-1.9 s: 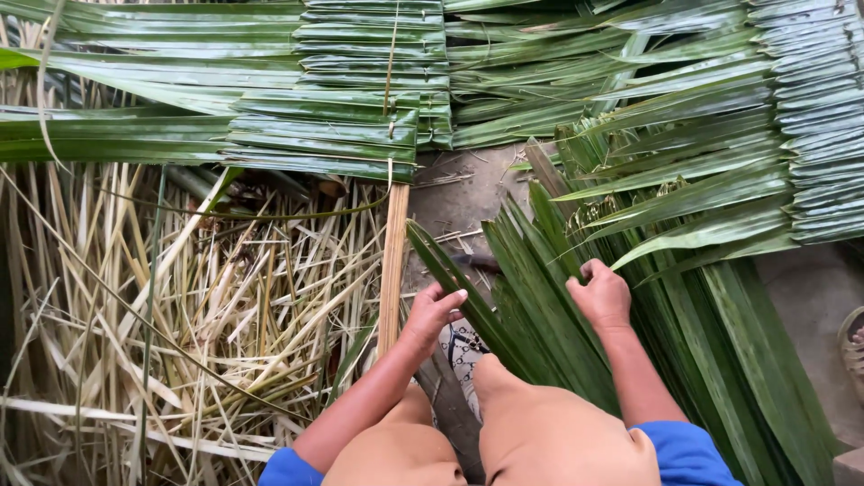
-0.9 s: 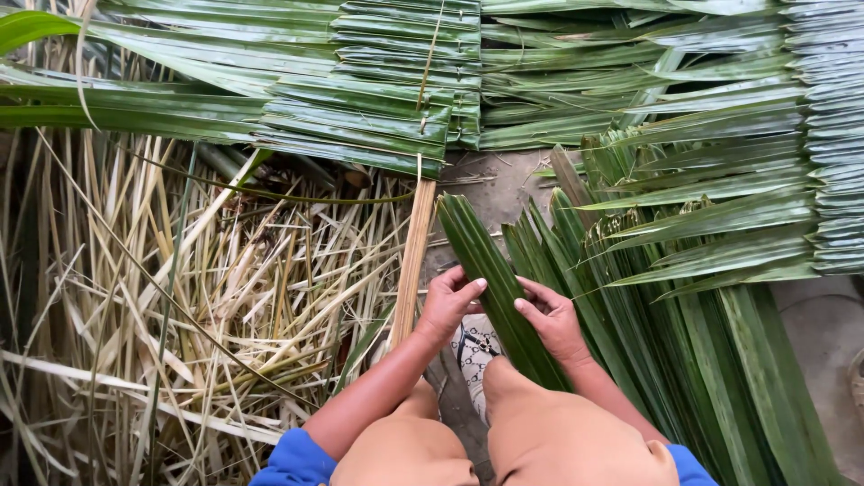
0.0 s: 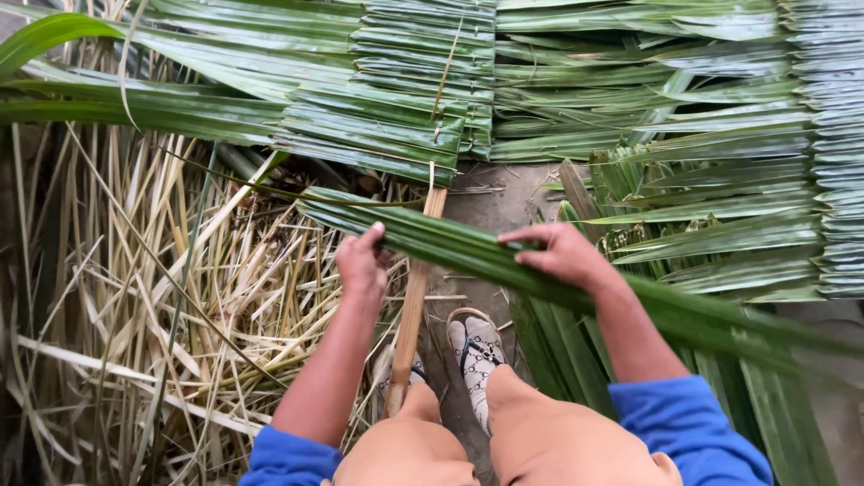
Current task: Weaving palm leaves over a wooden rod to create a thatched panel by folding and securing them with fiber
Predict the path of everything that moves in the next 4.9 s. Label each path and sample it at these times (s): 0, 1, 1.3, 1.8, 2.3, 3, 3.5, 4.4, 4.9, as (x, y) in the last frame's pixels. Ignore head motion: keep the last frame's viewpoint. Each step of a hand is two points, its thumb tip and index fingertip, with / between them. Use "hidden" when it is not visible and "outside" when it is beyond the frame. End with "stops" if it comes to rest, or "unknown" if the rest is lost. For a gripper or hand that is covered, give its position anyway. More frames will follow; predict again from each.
bunch of long green palm leaves: (466, 251) (438, 213) (439, 212) (443, 213) (445, 216) (434, 210) (388, 198) (368, 203) (368, 204)
left hand: (378, 226)/(367, 238) (351, 191)/(341, 198) (368, 197)/(361, 207) (421, 211)/(412, 217) (424, 207)/(413, 212) (423, 205)/(414, 212) (429, 207)/(420, 226) (348, 182)/(349, 197) (349, 182)/(344, 199)
right hand: (520, 266)/(504, 244) (483, 218)/(469, 198) (483, 217)/(470, 198) (486, 215)/(473, 198) (488, 218)/(470, 205) (442, 212)/(448, 216) (439, 201)/(446, 196) (435, 202)/(440, 199) (433, 203)/(438, 199)

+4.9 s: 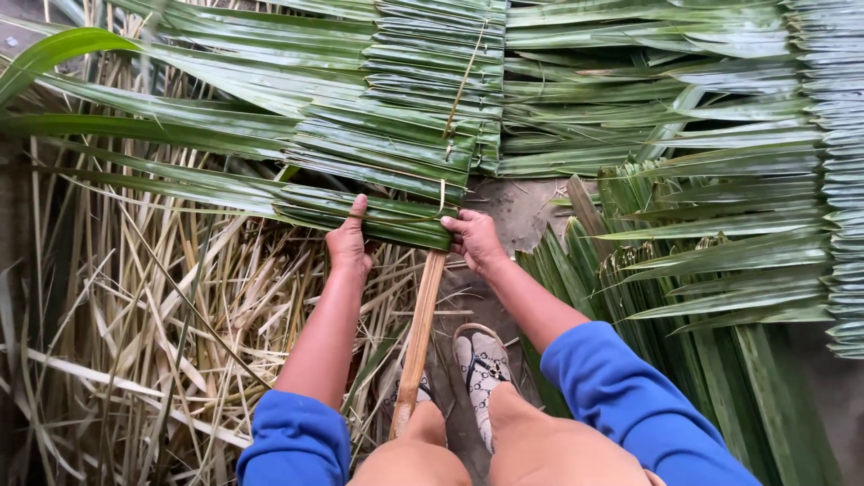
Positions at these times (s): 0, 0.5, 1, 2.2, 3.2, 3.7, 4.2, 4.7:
bunch of long green palm leaves: (378, 219) (379, 220) (379, 229) (380, 201) (376, 191) (373, 198) stops
long thin stitching fiber strip: (323, 226) (323, 226) (323, 226) (323, 226) (323, 226) (323, 226) (323, 226) (435, 112)
left hand: (360, 197)/(354, 213) (358, 200)/(348, 210) (355, 217)/(353, 233) (358, 183)/(358, 203) (419, 186)/(405, 199) (433, 188)/(420, 200) stops
right hand: (443, 218)/(447, 214) (441, 219)/(445, 216) (454, 213)/(446, 214) (425, 269)/(427, 271) (451, 191)/(457, 188) (452, 195)/(458, 193) (474, 136)/(484, 127) (457, 125)/(457, 123)

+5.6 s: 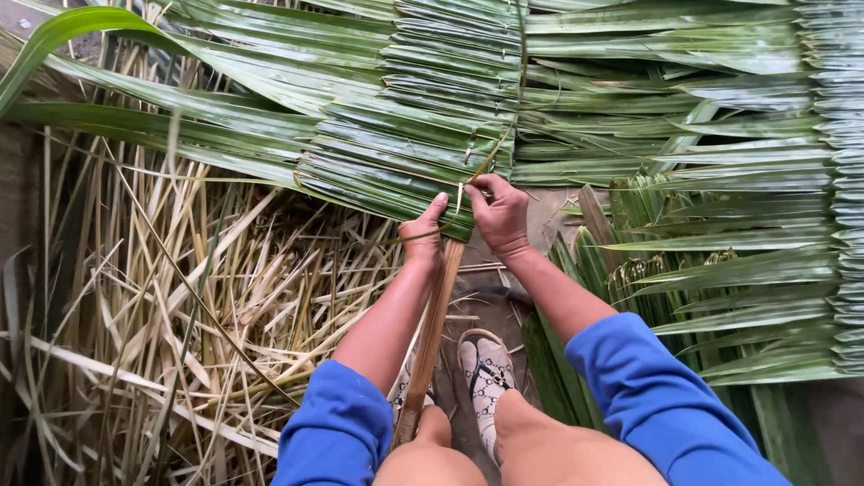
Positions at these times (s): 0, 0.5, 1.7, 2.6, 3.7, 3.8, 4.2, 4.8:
bunch of long green palm leaves: (385, 197) (385, 201) (356, 193) (361, 196) (369, 202) stops
partly woven palm panel on wooden rod: (405, 154) (402, 159) (380, 139) (385, 144) (393, 155) (394, 157) stops
long thin stitching fiber strip: (499, 146) (441, 236) (381, 232) (385, 245) (383, 273) (391, 283) (409, 283) (518, 217)
left hand: (444, 197)/(431, 207) (440, 197)/(428, 206) (409, 180)/(403, 190) (414, 183)/(408, 194) (425, 187)/(416, 201) (429, 192)/(418, 204) (431, 196)/(418, 206) (426, 205)/(422, 221)
right hand: (469, 189)/(469, 186) (455, 202)/(456, 202) (439, 206)/(435, 200) (452, 221)/(439, 217) (465, 219)/(461, 211) (465, 215)/(467, 206) (454, 211)/(453, 208) (599, 172)/(616, 153)

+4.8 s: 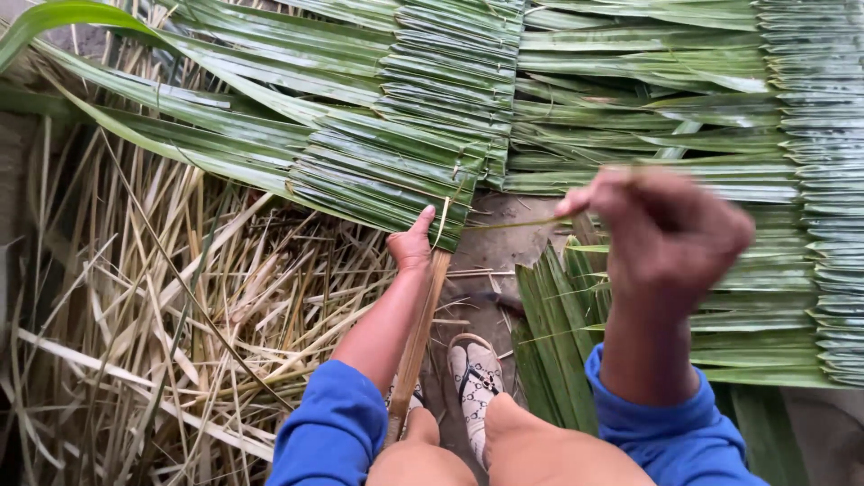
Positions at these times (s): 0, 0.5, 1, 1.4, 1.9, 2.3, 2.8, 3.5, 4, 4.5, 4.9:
long thin stitching fiber strip: (527, 223) (465, 189) (471, 163) (460, 174) (437, 274) (437, 276) (431, 281) (430, 266) (432, 259) (441, 247) (443, 251)
left hand: (427, 210)/(423, 226) (440, 208)/(431, 223) (445, 212)/(437, 227) (443, 213)/(436, 229) (440, 218)/(433, 233) stops
right hand: (602, 183)/(619, 165) (484, 169)/(484, 161) (452, 171)/(453, 168) (449, 178)/(454, 174) (448, 236)/(452, 237) (446, 246)/(452, 256) (447, 237)/(446, 232) (433, 263)/(438, 243) (439, 267)/(446, 273) (437, 270)/(444, 256) (446, 261)/(444, 257)

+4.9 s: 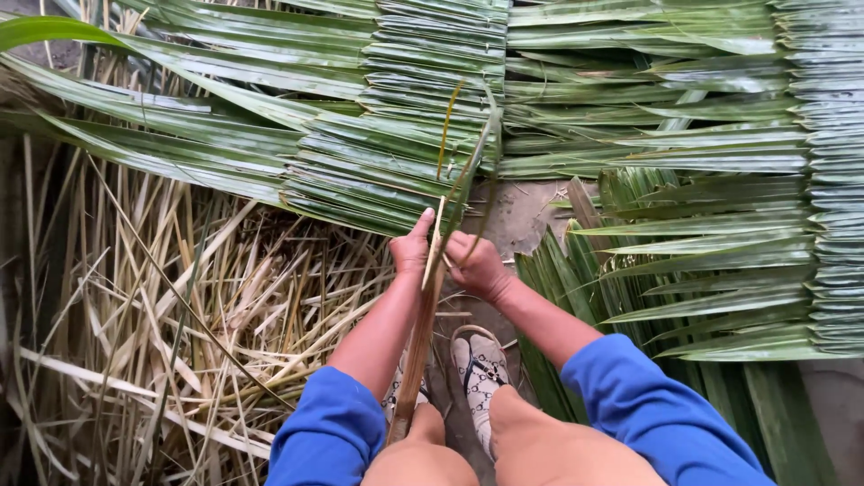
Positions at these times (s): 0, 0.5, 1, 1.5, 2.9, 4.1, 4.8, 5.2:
long thin stitching fiber strip: (439, 243) (466, 266) (436, 243) (426, 281) (432, 260) (426, 284) (425, 288) (442, 276)
left hand: (430, 206)/(421, 219) (426, 208)/(417, 221) (427, 212)/(419, 226) (427, 215)/(418, 227) (431, 202)/(422, 215) (428, 214)/(422, 229) (432, 213)/(427, 230) (438, 219)/(436, 235)
right hand: (441, 253)/(439, 249) (431, 307)/(429, 296) (431, 252)/(439, 253) (425, 292)/(425, 271) (438, 240)/(435, 237) (431, 298)/(426, 293) (428, 294)/(421, 285) (440, 266)/(429, 248)

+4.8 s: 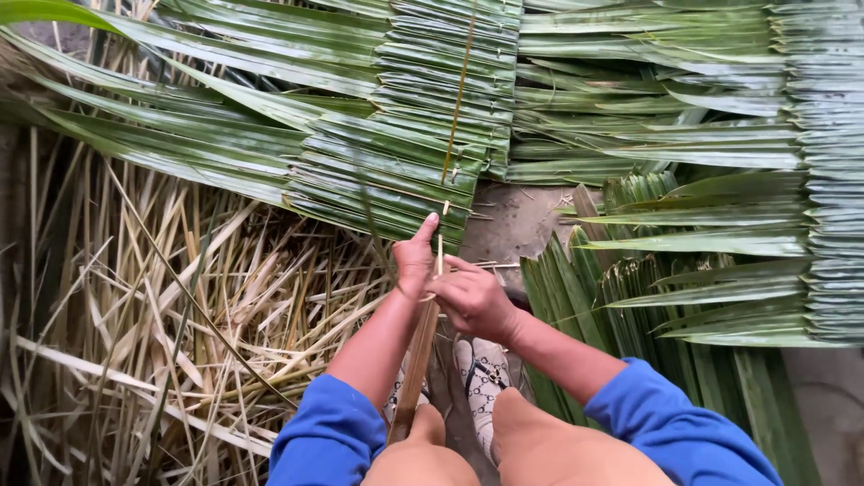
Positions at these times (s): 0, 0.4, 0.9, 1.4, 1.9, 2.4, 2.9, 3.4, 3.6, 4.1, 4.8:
bunch of long green palm leaves: (374, 216) (381, 218) (376, 217) (377, 211) (373, 212) (383, 199) (384, 159) stops
partly woven palm panel on wooden rod: (394, 173) (401, 172) (396, 172) (397, 167) (394, 167) (400, 159) (400, 122) stops
long thin stitching fiber strip: (429, 289) (447, 277) (427, 281) (414, 284) (416, 321) (422, 294) (371, 248) (338, 267) stops
long green palm leaf: hidden hidden hidden hidden hidden hidden (548, 312) (558, 318) (537, 317) (531, 325) (525, 323)
left hand: (437, 215)/(431, 232) (443, 220)/(440, 237) (439, 214)/(431, 230) (440, 201)/(431, 214) (429, 222)/(424, 239) (445, 267)/(442, 264) (456, 241)/(448, 220) (518, 307)/(516, 288) (525, 306)/(507, 287) (513, 306)/(502, 287) (511, 296)/(493, 274)
right hand: (432, 295)/(426, 286) (445, 267)/(434, 249) (420, 288)/(438, 297) (412, 291)/(431, 306) (414, 337)/(409, 307) (511, 309)/(511, 297) (560, 319)/(575, 300) (591, 308)/(589, 289) (546, 313)/(539, 294) (526, 322)/(526, 303) (532, 320)/(523, 309)

